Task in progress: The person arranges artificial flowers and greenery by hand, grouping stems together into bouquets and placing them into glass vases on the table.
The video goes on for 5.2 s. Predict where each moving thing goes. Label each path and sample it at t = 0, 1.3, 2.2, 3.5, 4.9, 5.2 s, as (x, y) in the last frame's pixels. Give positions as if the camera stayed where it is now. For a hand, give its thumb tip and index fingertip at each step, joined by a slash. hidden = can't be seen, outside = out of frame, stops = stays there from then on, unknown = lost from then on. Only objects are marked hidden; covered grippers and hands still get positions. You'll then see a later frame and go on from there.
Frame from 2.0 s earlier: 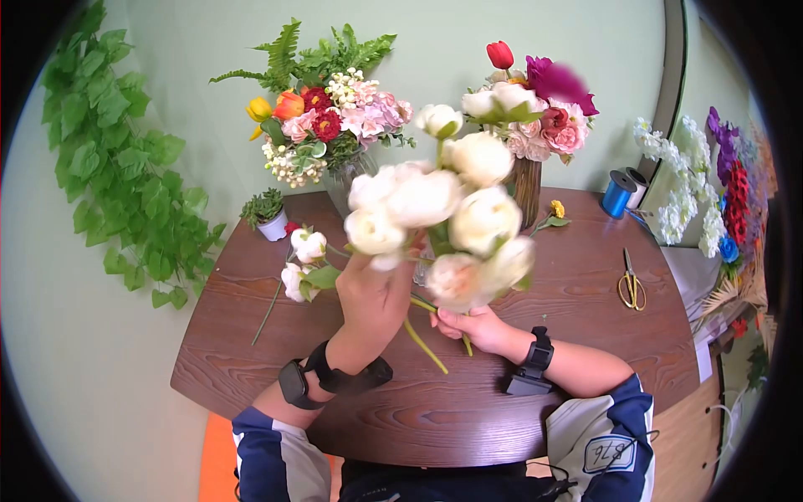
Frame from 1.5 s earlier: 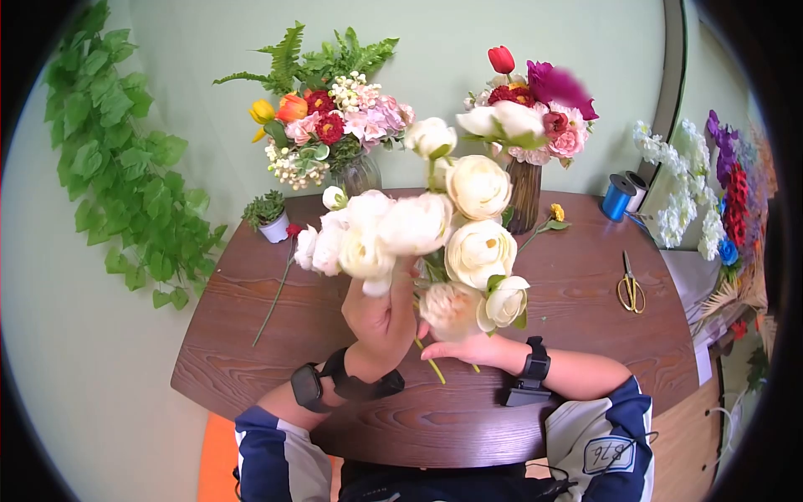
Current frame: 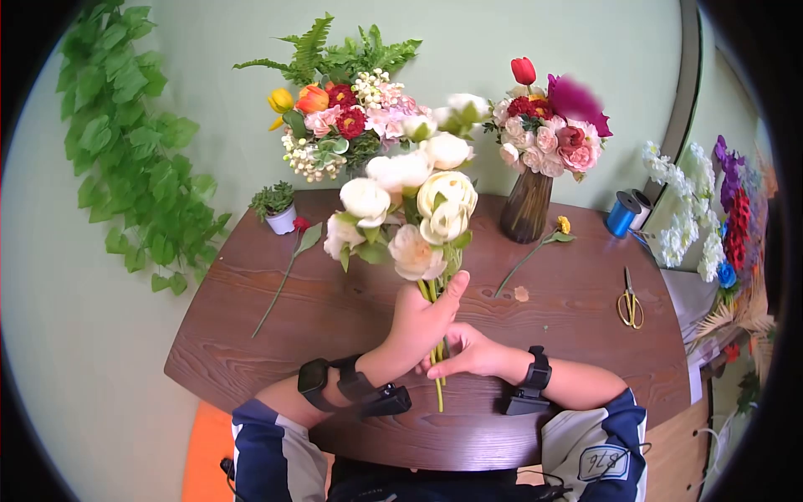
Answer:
white peony bouquet: (412, 220) (383, 207) (372, 214) (424, 215) (540, 318) (558, 266)
left hand: (461, 273)/(449, 299) (431, 246)/(427, 273) (427, 250)/(426, 278) (452, 275)/(450, 293) (477, 331)/(479, 308) (490, 342)/(466, 340)
right hand: (430, 372)/(418, 352) (437, 339)/(429, 340) (443, 325)/(438, 325) (451, 325)/(458, 324) (472, 329)/(470, 311) (474, 306)/(475, 301)

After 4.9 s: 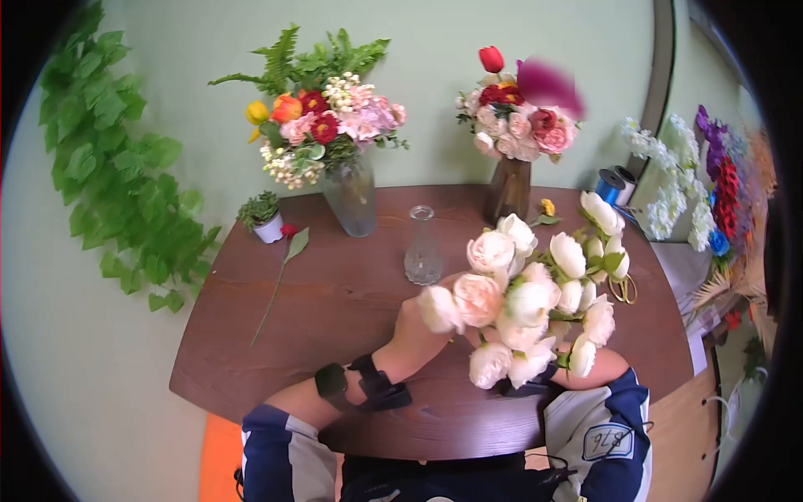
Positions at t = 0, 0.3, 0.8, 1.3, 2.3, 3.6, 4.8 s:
white peony bouquet: (527, 301) (541, 249) (504, 235) (527, 220) (533, 212) (511, 214) (505, 204)
left hand: (465, 320)/(465, 296) (480, 329)/(457, 329) (466, 328)/(459, 325) (483, 329)/(457, 345) (466, 322)/(461, 323) (441, 330)/(433, 339) (476, 332)/(474, 337)
right hand: (460, 318)/(457, 300) (460, 295)/(461, 290) (452, 289)/(455, 291) (470, 261)/(472, 262) (456, 269)/(473, 296) (450, 275)/(462, 295) (451, 267)/(468, 289)

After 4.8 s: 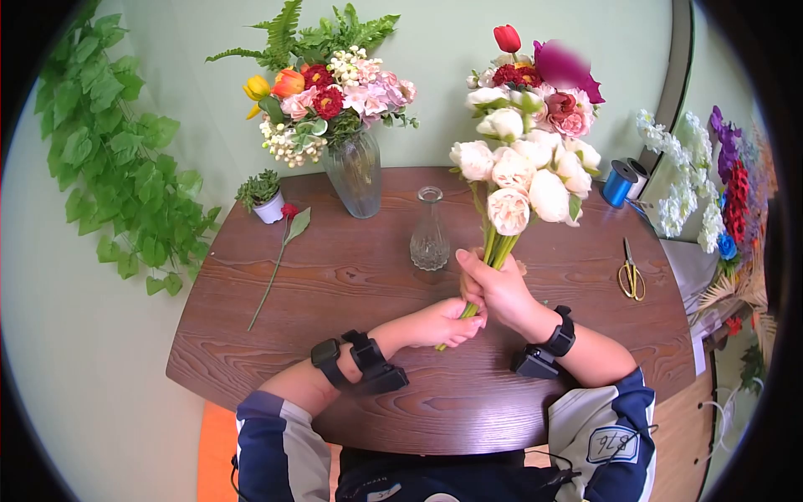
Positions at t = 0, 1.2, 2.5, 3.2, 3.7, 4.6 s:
white peony bouquet: (519, 188) (420, 162) (364, 159) (551, 214) (635, 97) (472, 34)
yellow flower stem: hidden (548, 212) (637, 233) (550, 315) (641, 182) (445, 84)
left hand: (483, 323)/(481, 328) (426, 255)/(427, 262) (412, 250)/(416, 260) (481, 301)/(475, 287) (461, 278)/(448, 287) (458, 150)/(459, 147)
right hand: (460, 254)/(478, 278) (515, 234)/(522, 227) (595, 204)/(587, 185) (455, 281)/(460, 253) (531, 99)/(529, 125) (443, 100)/(442, 102)

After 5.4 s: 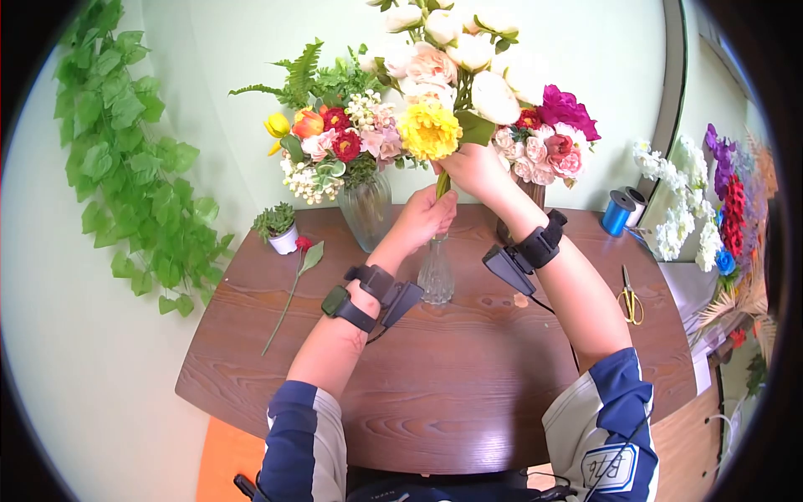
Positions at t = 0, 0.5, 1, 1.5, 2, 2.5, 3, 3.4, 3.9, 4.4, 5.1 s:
white peony bouquet: (458, 82) (468, 75) (458, 116) (458, 157) (447, 182) (450, 189) (438, 198) (445, 203) (436, 205) stops
yellow flower stem: (435, 136) (440, 123) (435, 187) (432, 235) (412, 248) (445, 253) (603, 168) (619, 179) (595, 180) (608, 205) (537, 215)
left hand: (454, 190)/(449, 211) (468, 171)/(456, 207) (460, 221)/(461, 238) (458, 246)/(457, 237) (441, 259)/(444, 238) (457, 257)/(459, 246) (450, 254)/(454, 256) (441, 261)/(443, 250) (437, 236)/(459, 248) (463, 261)/(462, 256) (447, 254)/(465, 257)
right hand: (426, 147)/(432, 145) (433, 136)/(439, 137) (433, 188)/(431, 183) (442, 230)/(435, 220) (445, 249)/(432, 233) (488, 240)/(478, 230) (576, 178)/(555, 184) (610, 184)/(574, 189) (567, 187)/(543, 198) (520, 206)/(511, 207) (476, 255)/(473, 249)

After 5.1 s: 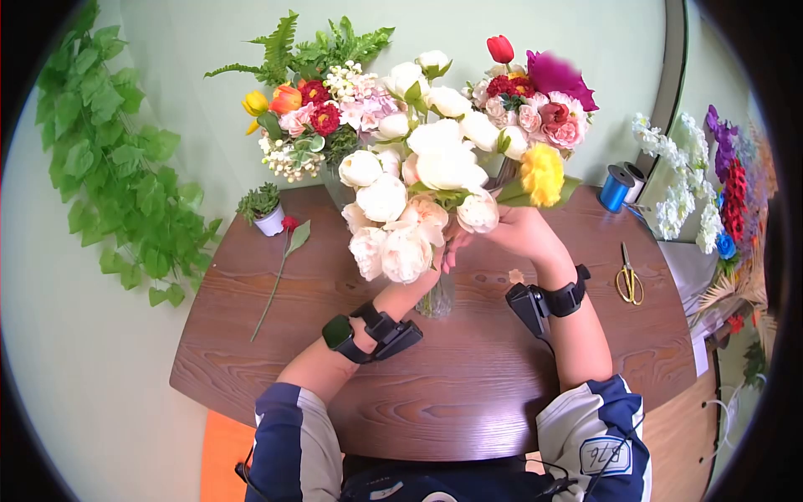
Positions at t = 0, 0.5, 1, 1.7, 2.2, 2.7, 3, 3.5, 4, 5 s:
white peony bouquet: (419, 182) (419, 177) (423, 178) (426, 173) (405, 142) stops
yellow flower stem: (533, 186) (495, 175) (490, 172) (452, 173) stops
red flower stem: (284, 259) (284, 259) (284, 259) (284, 259) (296, 235) (298, 155) (153, 209) (268, 269) (225, 217) (249, 206)
left hand: (436, 230)/(457, 232) (440, 234)/(451, 226) (431, 226)/(451, 244) (342, 270)/(334, 248) (297, 259)/(295, 252) (296, 227)/(292, 218) (219, 235)/(206, 211) (356, 229)/(361, 219) (329, 201)/(332, 191) (345, 196)/(357, 184)
right hand: (467, 230)/(464, 224) (463, 211)/(458, 210) (450, 223)/(449, 223) (435, 253)/(445, 226) (436, 270)/(455, 252) (430, 265)/(441, 244) (424, 266)/(437, 247) (417, 265)/(415, 246) (416, 264)/(421, 248) (415, 265)/(422, 253)

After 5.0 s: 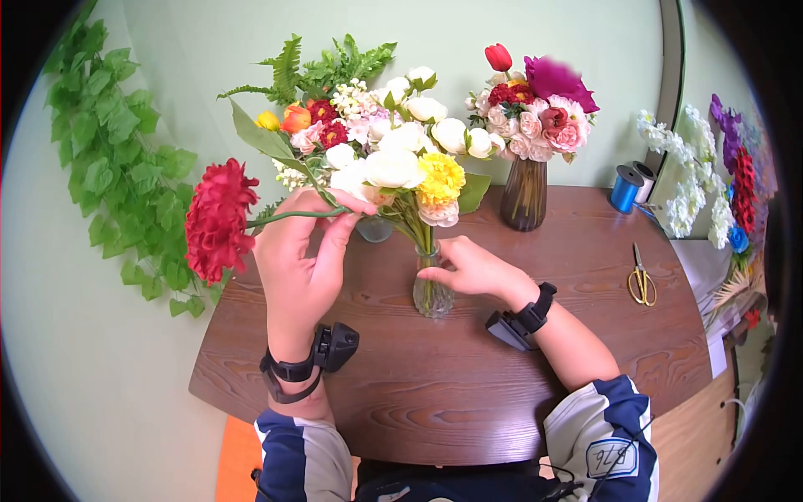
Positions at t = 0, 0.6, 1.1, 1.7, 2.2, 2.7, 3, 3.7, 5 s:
red flower stem: (263, 221) (300, 221) (380, 187) (364, 183) (374, 192) (373, 216) (378, 206) (445, 184) (445, 184)
left hand: (349, 211)/(359, 199) (379, 218)/(390, 214) (395, 227)/(394, 221) (394, 211)/(380, 194) (389, 217)/(381, 207) (389, 233)/(379, 214) (383, 237)/(375, 227) (326, 381)/(307, 362) (346, 415)/(324, 348)
right hand: (424, 274)/(431, 262) (423, 275)/(426, 258) (423, 278)/(426, 261) (421, 280)/(422, 260) (421, 279)/(424, 260) (420, 277)/(421, 261) (422, 276)/(423, 259) (442, 268)/(437, 247) (525, 436)/(519, 433)

